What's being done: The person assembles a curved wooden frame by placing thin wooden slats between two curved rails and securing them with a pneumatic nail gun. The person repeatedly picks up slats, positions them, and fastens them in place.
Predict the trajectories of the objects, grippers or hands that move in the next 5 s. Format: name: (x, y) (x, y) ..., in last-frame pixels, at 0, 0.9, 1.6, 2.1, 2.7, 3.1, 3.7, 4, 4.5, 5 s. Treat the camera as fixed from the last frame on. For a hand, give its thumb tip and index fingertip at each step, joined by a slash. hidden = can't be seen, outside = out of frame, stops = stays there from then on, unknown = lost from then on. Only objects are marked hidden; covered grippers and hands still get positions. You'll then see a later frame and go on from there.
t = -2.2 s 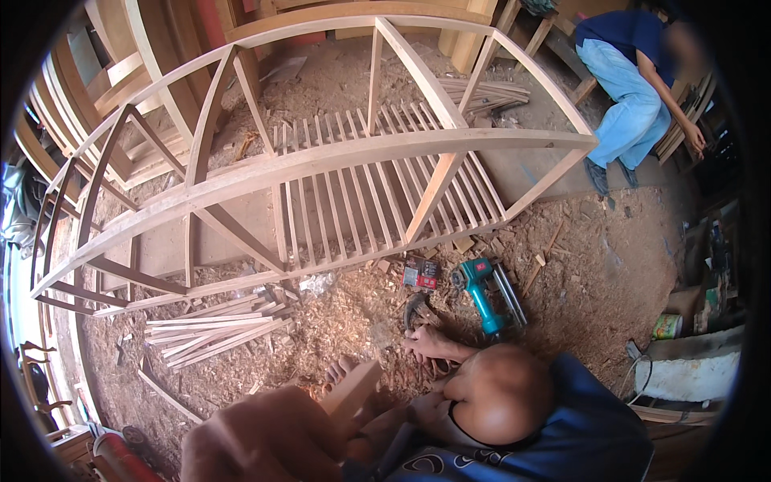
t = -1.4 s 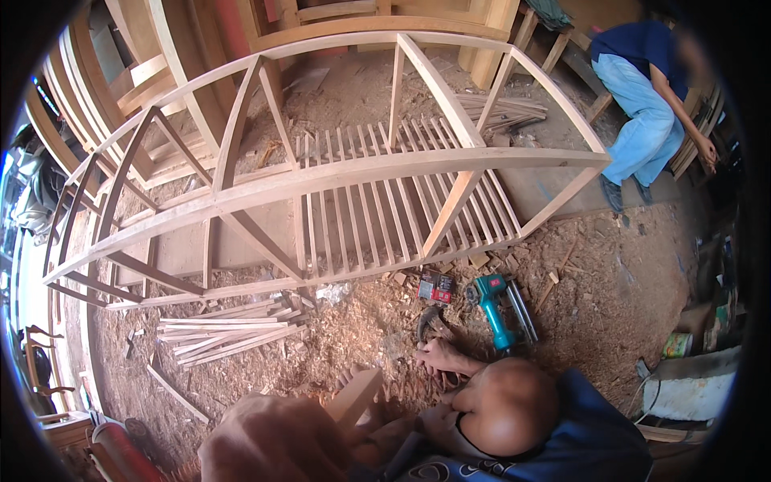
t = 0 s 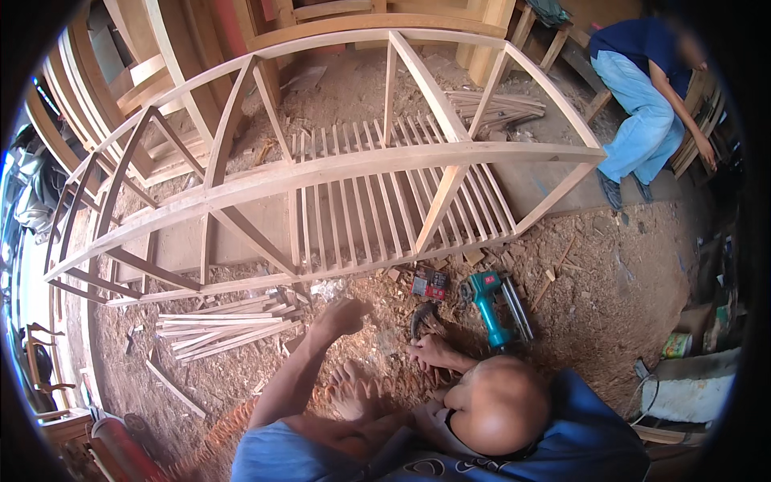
short wooden spacer block: hidden (356, 328) (374, 314) stops
thin wooden slat: hidden (215, 319) (215, 319) (206, 324) (197, 321) (280, 296) (257, 280) (250, 264) (238, 232) (253, 220)
left hand: (357, 318)/(370, 309) (372, 277)/(364, 280) (288, 304)/(288, 306) (261, 310)/(254, 324) (283, 335)/(284, 331) (338, 369)/(339, 368) (304, 306)/(302, 288) (295, 288)/(301, 284) (284, 250)/(286, 245) (300, 242)/(302, 241)
right hand: (449, 406)/(455, 398) (443, 407)/(439, 404) (452, 412)/(439, 404) (453, 412)/(440, 407) (462, 408)/(447, 402) (466, 412)/(452, 405) (456, 409)/(449, 393) (419, 340)/(426, 351) (425, 336)/(433, 348) unknown

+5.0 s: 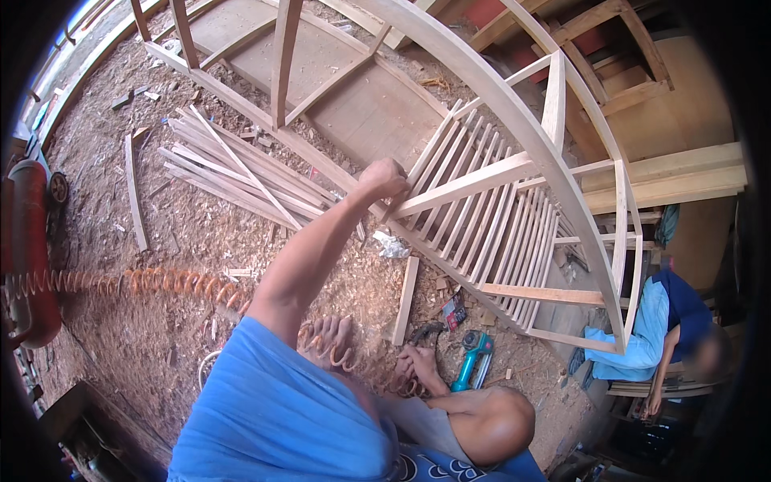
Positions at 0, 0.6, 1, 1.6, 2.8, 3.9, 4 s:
teal pneumatic nail gun: (471, 359) (471, 359) (472, 360) (472, 351) (431, 242) (452, 242) (457, 248)
left hand: (405, 187)/(402, 185) (410, 185)/(403, 181) (414, 179)/(405, 174) (416, 181)/(407, 179) (422, 180)/(416, 174) (435, 175)/(428, 177) (434, 176)/(428, 178)

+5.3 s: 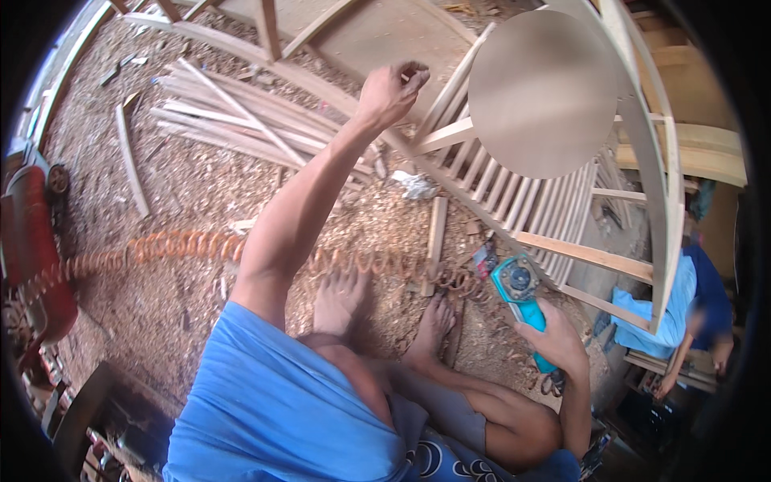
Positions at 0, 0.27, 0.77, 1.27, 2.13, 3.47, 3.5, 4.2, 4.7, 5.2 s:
thin wooden slat: (246, 113) (246, 113) (274, 137) (340, 160) (188, 113) (452, 102) (453, 101) (407, 130) (460, 70) (527, 148)
teal pneumatic nail gun: (526, 307) (508, 309) (511, 306) (557, 388) (519, 316) (487, 309) (490, 308) (486, 313) stops
curved wooden frame: (488, 90) (488, 90) (488, 90) (488, 90) (488, 90) (488, 90) (488, 90) (446, 33) (437, 59) (488, 99)
orange coiled air hose: (211, 246) (202, 247) (222, 250) (188, 246) (146, 241) (205, 233) stops
left hand: (424, 78)/(418, 75) (310, 131)/(293, 138) (294, 163)/(284, 158) (389, 284)/(391, 291) (213, 294)/(209, 298) (286, 211)/(273, 203) (287, 208)/(273, 200) (283, 224)/(278, 214) (300, 158)/(305, 149) (327, 159)/(337, 151)
right hand: (516, 328)/(527, 308) (507, 335)/(516, 313) (513, 334)/(524, 320) (560, 383)/(563, 384) (521, 318)/(526, 314) (460, 294)/(478, 283) (463, 287)/(481, 275) (494, 120)/(466, 112) (513, 166)/(485, 161) (557, 219)/(524, 211)

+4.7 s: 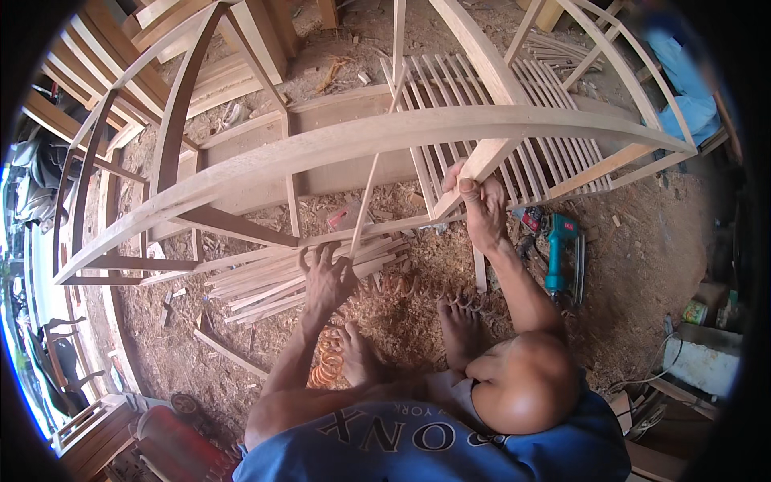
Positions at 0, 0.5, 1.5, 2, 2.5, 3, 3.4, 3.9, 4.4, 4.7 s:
short wooden spacer block: (479, 259) (479, 259) (479, 259) (479, 259) (480, 244) (523, 267) (503, 224) (482, 180) (483, 164) (485, 161)
thin wooden slat: (376, 163) (444, 162) (418, 226) (454, 153) (429, 146) (426, 149) (428, 115) (450, 116) (445, 126) (447, 124)
curved wooden frame: (361, 139) (419, 124) (441, 102) stops
left hand: (351, 272)/(348, 264) (368, 257)/(369, 246) (347, 307)/(338, 311) (448, 218)/(448, 232) (448, 191)/(440, 193) (438, 193)/(436, 195) (432, 187)/(430, 188) (454, 169)/(451, 168) (458, 159)/(451, 158) (457, 158)/(458, 159)
right hand: (464, 179)/(450, 182) (527, 170)/(507, 180) (474, 271)/(472, 258) (436, 357)/(436, 340) (477, 290)/(487, 277) (479, 357)/(484, 324) (510, 268)/(521, 251) (479, 224)/(498, 206) (478, 200)/(484, 194) (479, 201)/(484, 201)

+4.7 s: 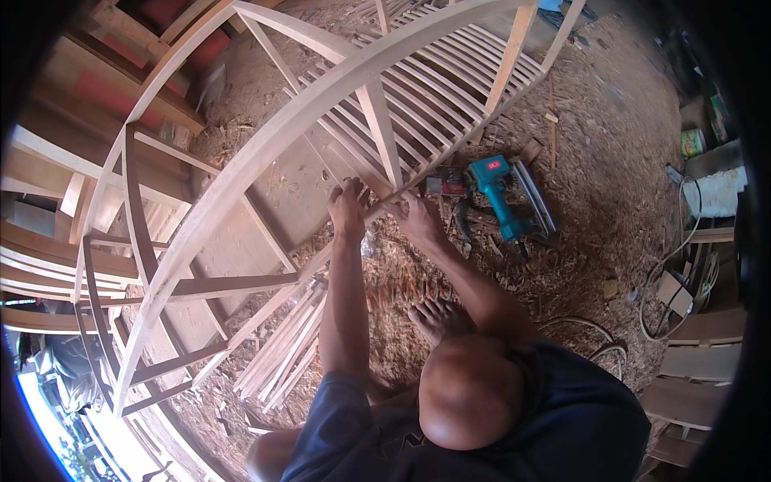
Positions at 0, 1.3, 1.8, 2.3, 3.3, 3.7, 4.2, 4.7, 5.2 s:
teal pneumatic nail gun: (506, 195) (506, 195) (506, 195) (506, 195) (507, 189) (511, 191) (454, 229) (408, 203) (409, 202)
orange coiled air hose: (322, 376) (322, 376) (322, 376) (322, 376) (322, 376) (322, 376) (314, 385) (307, 391) (305, 391)
left hand: (346, 180)/(352, 177) (360, 197)/(364, 195) (360, 187)/(351, 187) (368, 181)/(356, 180) (369, 178)/(359, 177) (371, 176)/(360, 175) stops
right hand: (385, 206)/(394, 200) (381, 221)/(381, 219) (387, 214)/(381, 218) (436, 234)/(431, 236) (497, 210)/(512, 183) (505, 202)/(511, 188) (452, 235)/(460, 237) (409, 208)/(418, 211) (410, 209)/(420, 210)

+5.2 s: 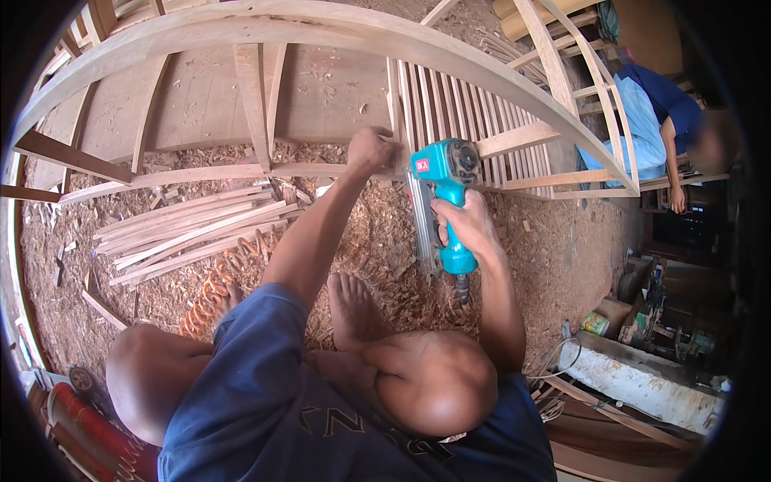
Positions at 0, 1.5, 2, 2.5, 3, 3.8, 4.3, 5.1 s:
short wooden spacer block: (403, 142) (403, 142) (403, 142) (398, 142) (414, 152) (390, 133) stops
thin wooden slat: (393, 99) (415, 99) stops
teal pneumatic nail gun: (447, 199) (468, 302) (463, 299) stops
left hand: (404, 146)/(389, 138) (364, 160)/(366, 156) (333, 177)/(336, 172) (390, 133)/(385, 138) (384, 115)/(381, 126) (379, 133)/(367, 125) (380, 135)/(365, 125) (380, 134)/(363, 119)
right hand: (433, 202)/(437, 209) (452, 310)/(469, 302) (434, 282)/(449, 277) (394, 164)/(383, 172) (406, 181)/(396, 184) (382, 164)/(369, 175) (391, 164)/(394, 167) (373, 170)/(391, 149)

